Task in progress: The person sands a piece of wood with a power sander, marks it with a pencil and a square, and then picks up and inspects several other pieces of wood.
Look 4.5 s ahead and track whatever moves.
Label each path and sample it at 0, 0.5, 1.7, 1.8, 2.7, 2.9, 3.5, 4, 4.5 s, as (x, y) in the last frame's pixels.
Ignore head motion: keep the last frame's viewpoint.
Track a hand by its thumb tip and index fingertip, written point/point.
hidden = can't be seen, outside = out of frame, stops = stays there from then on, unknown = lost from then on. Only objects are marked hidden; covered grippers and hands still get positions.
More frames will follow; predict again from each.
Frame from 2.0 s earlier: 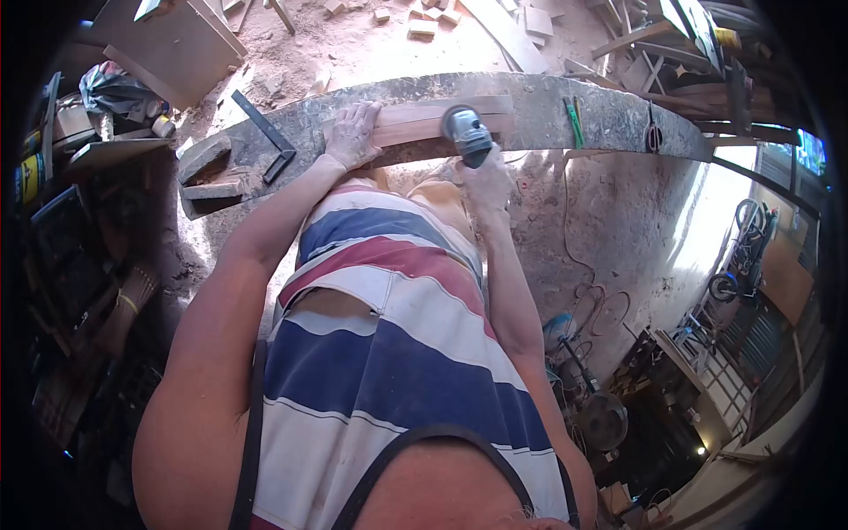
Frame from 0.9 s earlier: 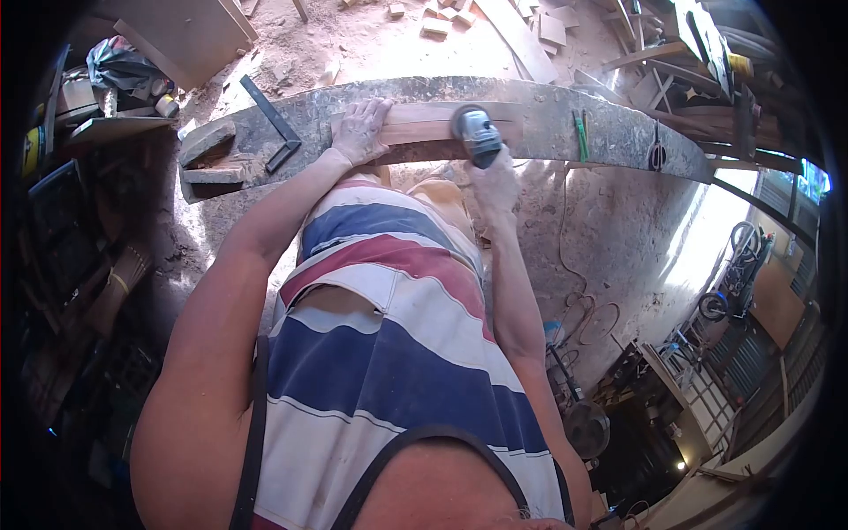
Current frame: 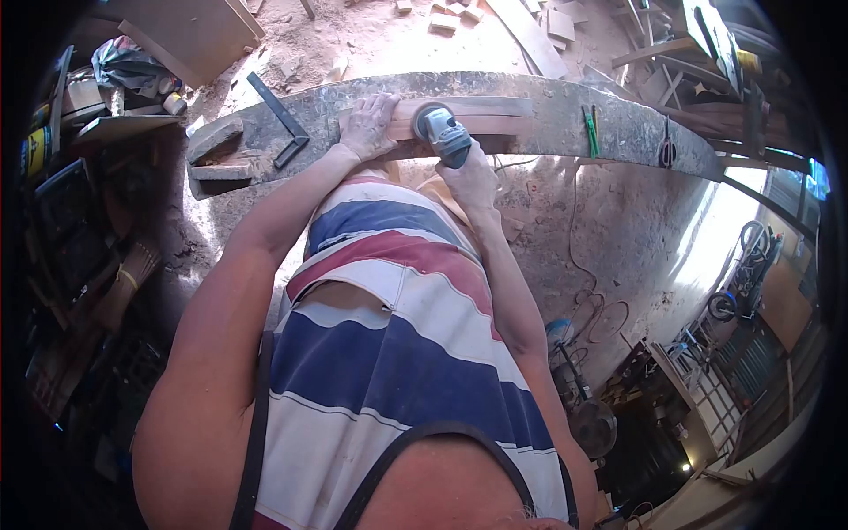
grey angle grinder with sanding disc: (444, 134) (452, 130) (493, 139) (474, 138) (549, 149) (539, 143) (534, 154) (532, 157) (537, 144)
left hand: (394, 140)/(399, 98) (394, 139)/(399, 98) (395, 141)/(399, 97) (396, 140)/(400, 95) (453, 138)/(461, 93) stops
right hand: (439, 165)/(466, 142) (448, 163)/(476, 141) (478, 166)/(512, 154) (465, 168)/(498, 153) (533, 173)/(563, 168) (525, 169)/(557, 158) (524, 179)/(552, 170) (523, 180)/(548, 174) (528, 170)/(551, 163)

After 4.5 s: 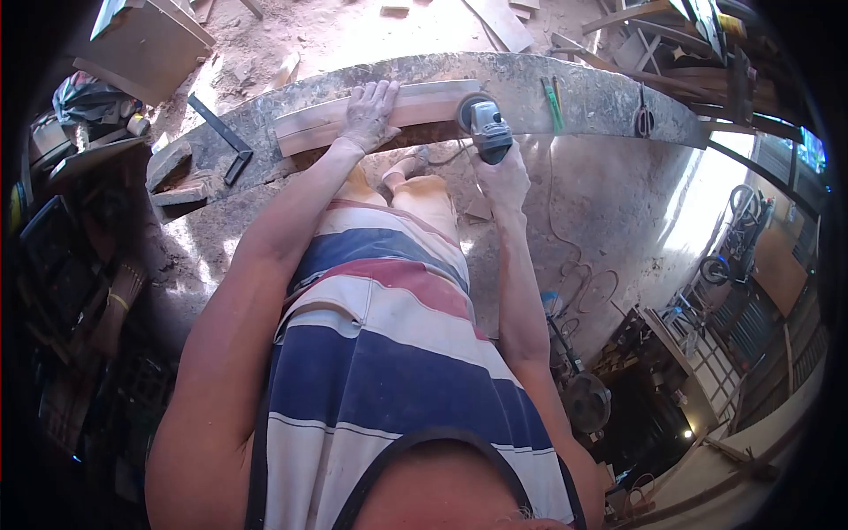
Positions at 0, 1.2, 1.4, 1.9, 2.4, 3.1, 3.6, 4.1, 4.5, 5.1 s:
grey angle grinder with sanding disc: (486, 127) (469, 117) (475, 119) (486, 121) (449, 118) (476, 131) (482, 136) (498, 137) (469, 132) (479, 128)
right hand: (477, 156)/(504, 145) (472, 150)/(498, 124) (473, 150)/(502, 127) (478, 150)/(512, 132) (444, 148)/(476, 128) (474, 161)/(504, 141) (475, 163)/(506, 146) (487, 163)/(521, 151) (468, 161)/(496, 142) (471, 158)/(504, 138)

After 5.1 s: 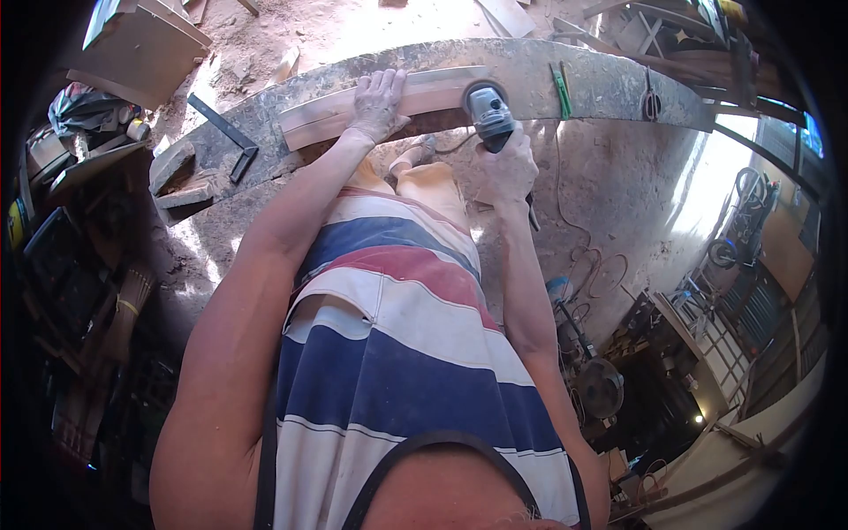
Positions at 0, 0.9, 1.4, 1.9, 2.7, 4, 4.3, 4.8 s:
grey angle grinder with sanding disc: (490, 114) (509, 106) (492, 92) (484, 92) (507, 110) (469, 148) (415, 123) (480, 106)
left hand: (404, 119)/(403, 73) (404, 120)/(403, 73) (403, 118)/(402, 71) (403, 119)/(403, 72) (404, 119)/(406, 72) (329, 139)/(287, 103) (351, 136)/(347, 84) (352, 131)/(349, 86)
right hand: (483, 145)/(515, 124) (496, 135)/(529, 119) (493, 122)/(518, 99) (492, 122)/(510, 97) (502, 138)/(527, 123) (462, 180)/(489, 159) (415, 158)/(442, 133) (475, 138)/(510, 114)

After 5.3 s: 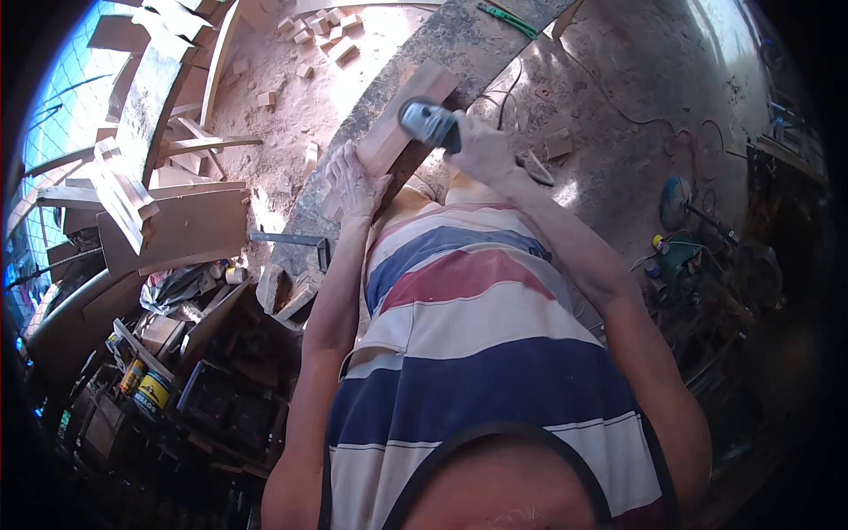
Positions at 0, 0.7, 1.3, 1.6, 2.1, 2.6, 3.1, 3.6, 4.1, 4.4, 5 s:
grey angle grinder with sanding disc: (429, 125) (480, 84) (457, 100) (451, 108) (441, 117) (430, 120) (429, 118) (450, 84) (451, 75) (510, 111) (563, 115)
pair of curved wooden pieces: (395, 134) (401, 125) (383, 144) (382, 146) (382, 146) (379, 147) (381, 146) (381, 147) (380, 148) (382, 143) (389, 138)
left hand: (387, 172)/(352, 142) (387, 174)/(356, 145) (387, 174)/(354, 148) (386, 173)/(353, 146) (387, 172)/(353, 147) (385, 172)/(352, 148) (386, 173)/(352, 147) (386, 175)/(352, 148) (385, 173)/(352, 148) (386, 175)/(353, 147) (453, 130)/(422, 93)
right hand: (448, 153)/(460, 115) (493, 115)/(505, 76) (474, 126)/(479, 83) (469, 132)/(477, 92) (458, 142)/(467, 105) (447, 143)/(456, 105) (447, 146)/(452, 104) (467, 111)/(474, 73) (467, 104)/(478, 70) (516, 136)/(533, 108) (561, 142)/(576, 130)

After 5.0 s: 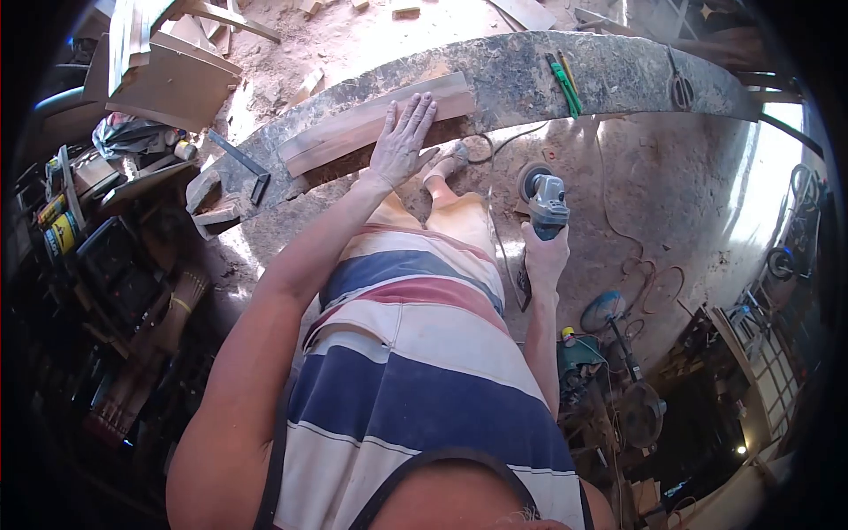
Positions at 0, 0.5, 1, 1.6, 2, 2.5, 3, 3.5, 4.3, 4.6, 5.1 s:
grey angle grinder with sanding disc: (546, 201) (550, 182) (523, 169) (375, 154) (382, 150) (402, 157) (513, 224) (545, 234) (562, 200) (544, 197) (495, 175)
pair of curved wooden pieces: (376, 123) (374, 124) (371, 126) (357, 130) (356, 129) (358, 128) (371, 124) (319, 87) (341, 133) (331, 143) (327, 142)
left hand: (439, 151)/(433, 102) (318, 156)/(285, 153) (299, 161)/(289, 155) (316, 170)/(286, 126) (316, 169)/(298, 130) (320, 171)/(298, 125) (374, 146)/(363, 101) (346, 69)/(305, 67) (320, 102)/(334, 120) (328, 143)/(341, 165) (273, 169)/(264, 164)
right hand: (527, 224)/(549, 220) (535, 208)/(554, 198) (515, 200)/(532, 181) (375, 185)/(397, 155) (378, 182)/(405, 154) (399, 188)/(425, 162) (487, 244)/(514, 244) (522, 252)/(540, 249) (542, 224)/(561, 216) (526, 221)/(545, 213) (477, 210)/(502, 192)

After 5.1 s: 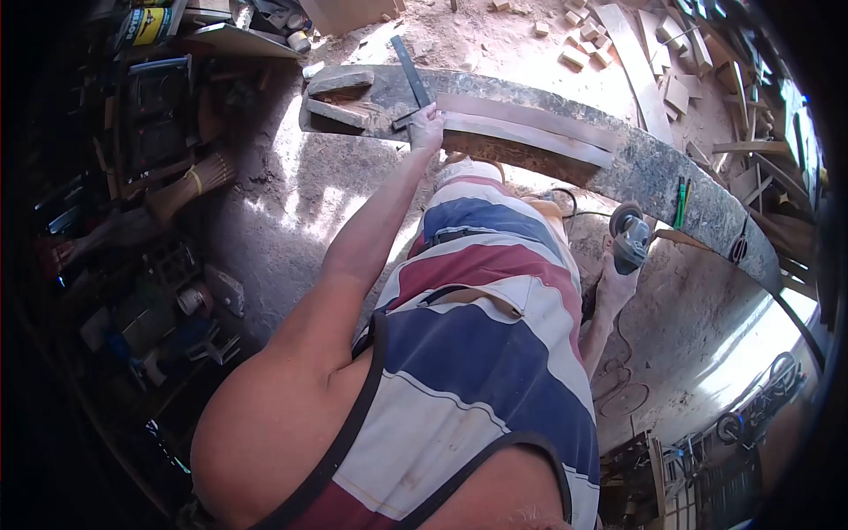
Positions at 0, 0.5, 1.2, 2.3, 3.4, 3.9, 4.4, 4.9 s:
grey angle grinder with sanding disc: (631, 238) (579, 200) (577, 208) (464, 130) (456, 119) (455, 112) (498, 124) (490, 136)
pair of curved wooden pieces: (527, 130) (500, 130) (499, 134) (504, 123) stops
left hand: (445, 112)/(432, 102) (454, 125)/(448, 118) (440, 170)/(425, 146) (447, 131)/(446, 86) stops
right hand: (608, 255)/(625, 252) (560, 211)/(582, 205) (553, 220)/(571, 206) (456, 157)/(482, 142) (451, 146)/(473, 126) (452, 138)/(476, 117) (485, 147)/(515, 134) (480, 164)/(508, 151)

